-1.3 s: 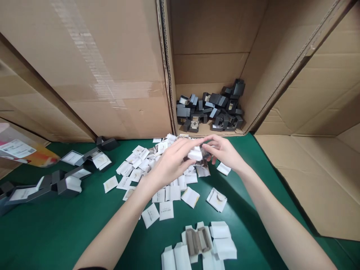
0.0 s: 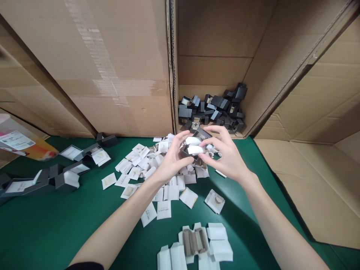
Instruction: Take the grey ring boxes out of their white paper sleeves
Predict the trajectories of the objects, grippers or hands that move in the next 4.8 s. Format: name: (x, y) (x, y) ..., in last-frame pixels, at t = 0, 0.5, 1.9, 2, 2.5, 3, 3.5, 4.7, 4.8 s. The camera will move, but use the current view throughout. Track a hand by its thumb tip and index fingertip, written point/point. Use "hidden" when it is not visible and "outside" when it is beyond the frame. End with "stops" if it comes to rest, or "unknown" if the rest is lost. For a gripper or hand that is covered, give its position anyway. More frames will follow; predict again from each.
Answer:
grey hinged ring box: (197, 144) (191, 140) (180, 138) (180, 138) (182, 139) (183, 140) (186, 143) (191, 147) (192, 147)
folded white paper insert: (194, 146) (218, 133) (200, 210) (200, 210) (202, 202) (232, 177) (226, 184) stops
small white paper liner: (221, 173) (221, 173) (221, 173) (221, 173) (221, 173) (221, 173) (208, 160) (187, 146) (188, 148)
left hand: (195, 157)/(191, 133) (192, 150)/(182, 135) (188, 148)/(170, 130) (187, 147)/(170, 129) (190, 150)/(174, 132) (191, 151)/(174, 132) (191, 152)/(177, 133) (198, 158)/(183, 136) (198, 158)/(183, 136)
right hand: (202, 153)/(201, 150) (224, 130)/(213, 131) (203, 165)/(202, 166) (201, 187)/(201, 184) (207, 192)/(199, 192) (232, 166)/(227, 164) (214, 159)/(211, 155) (210, 151)/(193, 144) (209, 152)/(193, 146)

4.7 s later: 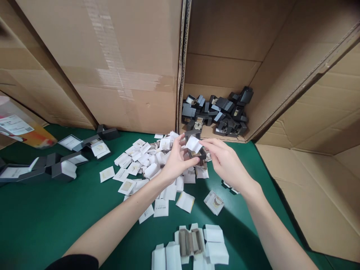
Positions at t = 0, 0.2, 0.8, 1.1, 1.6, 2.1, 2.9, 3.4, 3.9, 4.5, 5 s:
grey hinged ring box: (194, 146) (194, 146) (196, 146) (196, 147) (200, 150) (194, 157) (197, 161) (197, 163) (193, 163) (188, 163) (198, 183)
small white paper liner: (193, 144) (193, 146) (195, 146) (195, 149) (199, 151) (195, 156) (196, 159) (199, 163) (195, 167) (182, 184) (197, 223)
left hand: (201, 158)/(186, 134) (200, 158)/(186, 134) (202, 162)/(190, 135) (203, 162)/(192, 136) (205, 163)/(196, 138) (194, 154)/(195, 148) (198, 165)/(199, 154) (195, 163)/(198, 156) (190, 159)/(193, 156) (188, 160)/(190, 150) (203, 180)/(202, 170)
right hand: (213, 151)/(197, 143) (212, 152)/(196, 145) (206, 150)/(202, 152) (204, 152)/(204, 158) (202, 156)/(205, 167) (200, 160)/(196, 158) (203, 164)/(199, 159) (204, 165)/(199, 160) (199, 165)/(194, 160) (200, 166)/(196, 159) (212, 190)/(215, 185)

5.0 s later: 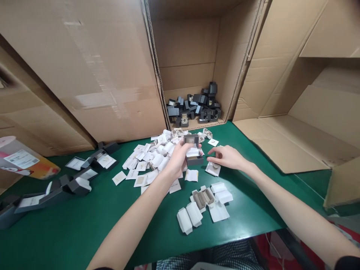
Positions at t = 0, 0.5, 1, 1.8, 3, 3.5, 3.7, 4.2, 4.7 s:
grey hinged ring box: (193, 150) (199, 165) (198, 165) (198, 165) (197, 163) (201, 164) (204, 166) (207, 169) (208, 169)
small white paper liner: (192, 152) (199, 166) (198, 166) (198, 167) (198, 165) (202, 165) (204, 167) (207, 170) (207, 170)
square white lid card: (213, 169) (212, 165) (211, 161) (211, 164) (208, 155) (212, 150) (209, 157) (206, 162) (205, 161)
left hand: (195, 146)/(193, 142) (200, 157)/(198, 154) (199, 158)/(199, 154) (199, 158)/(197, 153) (202, 161)/(202, 152) (198, 156)/(206, 154) (199, 158)/(208, 155) (203, 158)/(210, 156) (206, 159)/(206, 156)
right hand: (208, 159)/(209, 157) (210, 165)/(206, 156) (213, 161)/(210, 154) (213, 162)/(210, 161) (215, 159)/(211, 157) (219, 151)/(217, 148) (217, 156)/(214, 155) (213, 162)/(209, 163) (211, 159)/(211, 156)

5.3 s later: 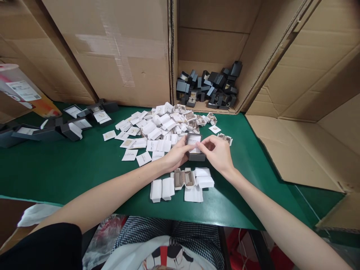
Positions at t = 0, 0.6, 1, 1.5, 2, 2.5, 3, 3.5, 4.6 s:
folded white paper insert: (226, 140) (226, 140) (226, 140) (226, 140) (225, 139) (224, 139) (219, 135) (222, 141) (200, 151)
left hand: (198, 146)/(196, 134) (199, 151)/(200, 138) (199, 157)/(200, 141) (198, 158)/(199, 140) (198, 157)/(200, 139) (196, 155)/(196, 138) (196, 155)/(196, 138) (196, 155)/(196, 140) (195, 140)/(197, 136)
right hand: (199, 143)/(202, 149) (199, 145)/(206, 141) (198, 143)/(201, 143) (197, 147)/(200, 144) (204, 142)/(205, 140) (221, 137)/(225, 139) (219, 140)/(220, 134) (221, 142)/(222, 136) (203, 160)/(197, 149)

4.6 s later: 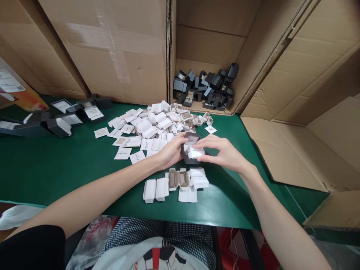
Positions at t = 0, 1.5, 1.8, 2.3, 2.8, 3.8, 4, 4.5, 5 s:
grey hinged ring box: (191, 148) (176, 138) (178, 140) (182, 143) (188, 145) stops
folded white paper insert: (195, 151) (181, 149) (181, 151) (183, 154) (188, 155) stops
left hand: (191, 139)/(193, 136) (185, 137)/(175, 130) (187, 139)/(177, 132) (189, 143)/(183, 136) (189, 144)/(189, 137) (191, 139)/(189, 136) (190, 137)/(188, 135) (191, 139)/(190, 136) (192, 140)/(192, 136)
right hand: (198, 160)/(192, 149) (188, 151)/(185, 150) (187, 151)/(187, 157) (188, 151)/(188, 148) (191, 147)/(191, 148) (193, 145)/(192, 147) (193, 146)/(188, 147) (191, 146)/(189, 149) (192, 146)/(190, 151)

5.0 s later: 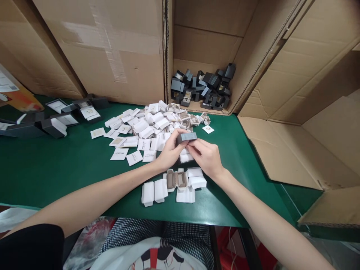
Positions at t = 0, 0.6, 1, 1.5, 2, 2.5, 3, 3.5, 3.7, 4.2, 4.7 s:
grey hinged ring box: (186, 145) (188, 142) (191, 139) (188, 142) (186, 150) (165, 141) (42, 136) (42, 124) stops
folded white paper insert: (186, 155) (189, 152) (192, 149) (187, 151) (188, 157) (166, 152) (54, 142) (49, 124) stops
left hand: (189, 139)/(189, 136) (191, 144)/(186, 131) (192, 142)/(192, 140) (188, 140)/(186, 134) (186, 145)/(187, 142) (172, 134)/(171, 133) (55, 133)/(62, 125) (86, 115)/(85, 111) (85, 113)/(84, 111) (76, 106)/(73, 97) (79, 106)/(76, 101)
right hand: (189, 146)/(187, 151) (189, 141)/(189, 149) (192, 138)/(197, 146) (190, 141)/(193, 146) (189, 145)/(196, 155) (195, 146)/(192, 155) (201, 142)/(198, 150) (200, 141)/(198, 149) (198, 141)/(198, 150) stops

